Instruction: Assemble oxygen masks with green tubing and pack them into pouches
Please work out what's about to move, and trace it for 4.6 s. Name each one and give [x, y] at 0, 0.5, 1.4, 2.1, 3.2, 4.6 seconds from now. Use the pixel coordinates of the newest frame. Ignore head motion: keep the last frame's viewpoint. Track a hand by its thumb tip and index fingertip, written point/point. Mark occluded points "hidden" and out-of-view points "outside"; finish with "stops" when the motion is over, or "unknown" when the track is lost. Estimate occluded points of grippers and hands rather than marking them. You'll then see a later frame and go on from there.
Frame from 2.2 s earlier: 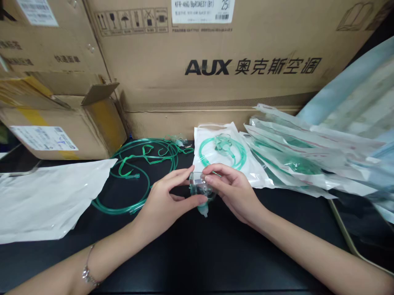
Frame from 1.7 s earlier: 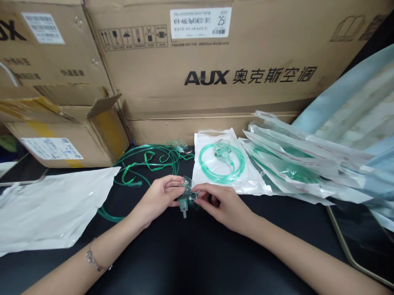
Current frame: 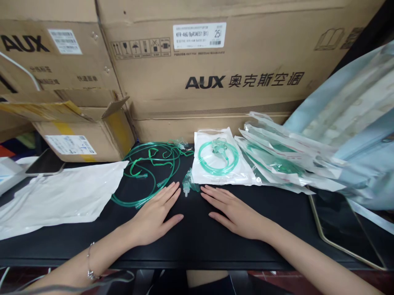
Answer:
clear oxygen mask: [190, 184] [190, 184] [190, 184] [190, 184] [187, 178] [190, 172]
green elastic strap: [177, 151] [177, 151] [185, 152] [208, 162] [210, 204] [209, 209]

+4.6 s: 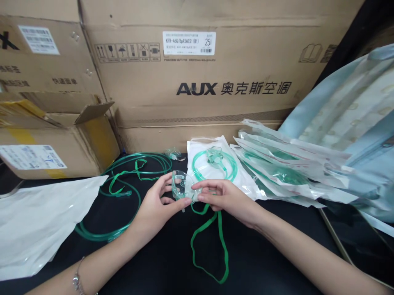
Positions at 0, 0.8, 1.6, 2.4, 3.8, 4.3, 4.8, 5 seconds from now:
clear oxygen mask: [183, 188] [173, 175] [177, 180] [186, 188] [185, 188] [186, 189] [186, 190] [189, 190]
green elastic strap: [211, 242] [211, 263] [222, 237] [234, 237] [236, 233] [240, 242] stops
left hand: [191, 198]/[177, 173] [181, 182]/[166, 163] [185, 189]/[170, 164] [191, 198]/[181, 171] [190, 198]/[180, 171] [195, 206]/[183, 173] stops
right hand: [195, 196]/[191, 191] [186, 212]/[180, 205] [201, 186]/[199, 181] [215, 175]/[216, 171] [207, 179]/[205, 178] [204, 182]/[203, 180] [202, 186]/[202, 183] [203, 184]/[204, 185]

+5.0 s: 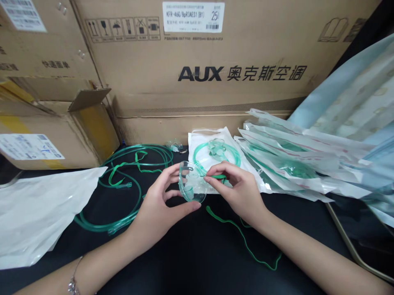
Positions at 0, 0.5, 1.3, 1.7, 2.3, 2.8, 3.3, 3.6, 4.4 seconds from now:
clear oxygen mask: [192, 183] [187, 179] [187, 190] [182, 183] [199, 180] [207, 171] [205, 174] [207, 175] [199, 183]
green elastic strap: [246, 238] [246, 235] [250, 235] [243, 230] [251, 235] [252, 245] [221, 247] [209, 248] [189, 245]
left hand: [200, 201]/[184, 165] [191, 191]/[185, 160] [192, 212]/[191, 171] [189, 202]/[185, 163] [199, 199]/[195, 160] [210, 238]/[231, 242] [188, 186]/[190, 182] [183, 178]/[174, 176] [180, 177]/[179, 175]
right hand: [206, 177]/[207, 178] [205, 180]/[200, 174] [213, 174]/[212, 180] [218, 171]/[218, 176] [203, 179]/[193, 158] [210, 168]/[210, 166] [208, 171]/[200, 165] [207, 174]/[201, 165] [202, 182]/[191, 169]

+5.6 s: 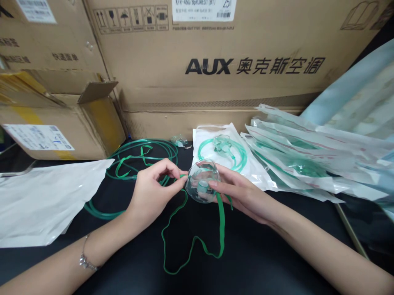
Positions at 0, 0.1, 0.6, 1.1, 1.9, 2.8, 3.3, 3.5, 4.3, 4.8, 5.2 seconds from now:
clear oxygen mask: [203, 182] [203, 181] [204, 180] [207, 184] [206, 190] [206, 180] [196, 170] [193, 166] [182, 169] stops
green elastic strap: [193, 238] [193, 238] [195, 239] [201, 243] [202, 246] [188, 212] [187, 205] [188, 204] [165, 195] [169, 183] [169, 183]
left hand: [185, 175]/[177, 179] [187, 176]/[181, 179] [190, 177]/[185, 180] [191, 178]/[191, 175] [183, 173]/[183, 175] [195, 180]/[195, 172] [187, 171]/[186, 174] [183, 165]/[181, 166] [178, 166]/[178, 165] [177, 249]/[191, 208] [180, 248]/[195, 207]
right hand: [206, 182]/[195, 160] [206, 180]/[196, 159] [207, 180]/[196, 159] [213, 181]/[195, 165] [213, 191]/[195, 173] [210, 177]/[197, 155] [208, 179]/[199, 159] [207, 183]/[199, 158] [201, 199]/[201, 194] [217, 242]/[198, 203] unknown

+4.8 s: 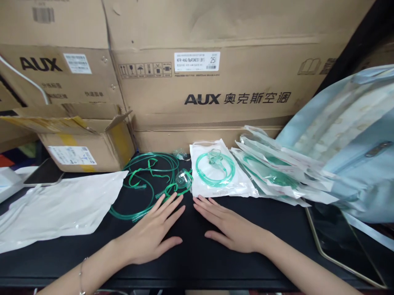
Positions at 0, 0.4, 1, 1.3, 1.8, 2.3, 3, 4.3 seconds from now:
green elastic strap: [145, 171] [145, 171] [145, 171] [145, 171] [150, 167] [164, 152] [182, 157] [182, 157]
green oxygen tubing: [144, 186] [144, 186] [144, 186] [144, 186] [144, 186] [144, 186] [146, 184] [159, 166]
left hand: [178, 240]/[188, 210] [181, 240]/[191, 209] [181, 239]/[192, 210] [181, 238]/[191, 209] [148, 165]/[149, 166] [166, 146]/[168, 145] [162, 173]/[163, 168] [147, 164]/[160, 150]

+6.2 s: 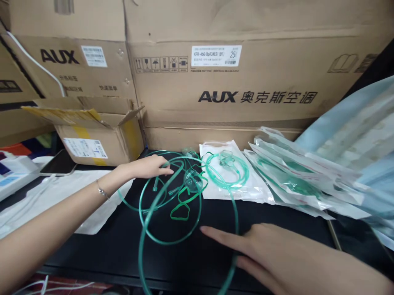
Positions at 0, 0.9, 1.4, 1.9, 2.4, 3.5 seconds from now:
green oxygen tubing: [185, 217] [206, 210] [212, 201] [209, 202] [202, 208] [197, 198]
left hand: [175, 172]/[164, 177] [194, 177]/[197, 171] [197, 170]/[189, 169] [192, 162]/[193, 152] [180, 181]/[176, 179] [215, 179]/[213, 166]

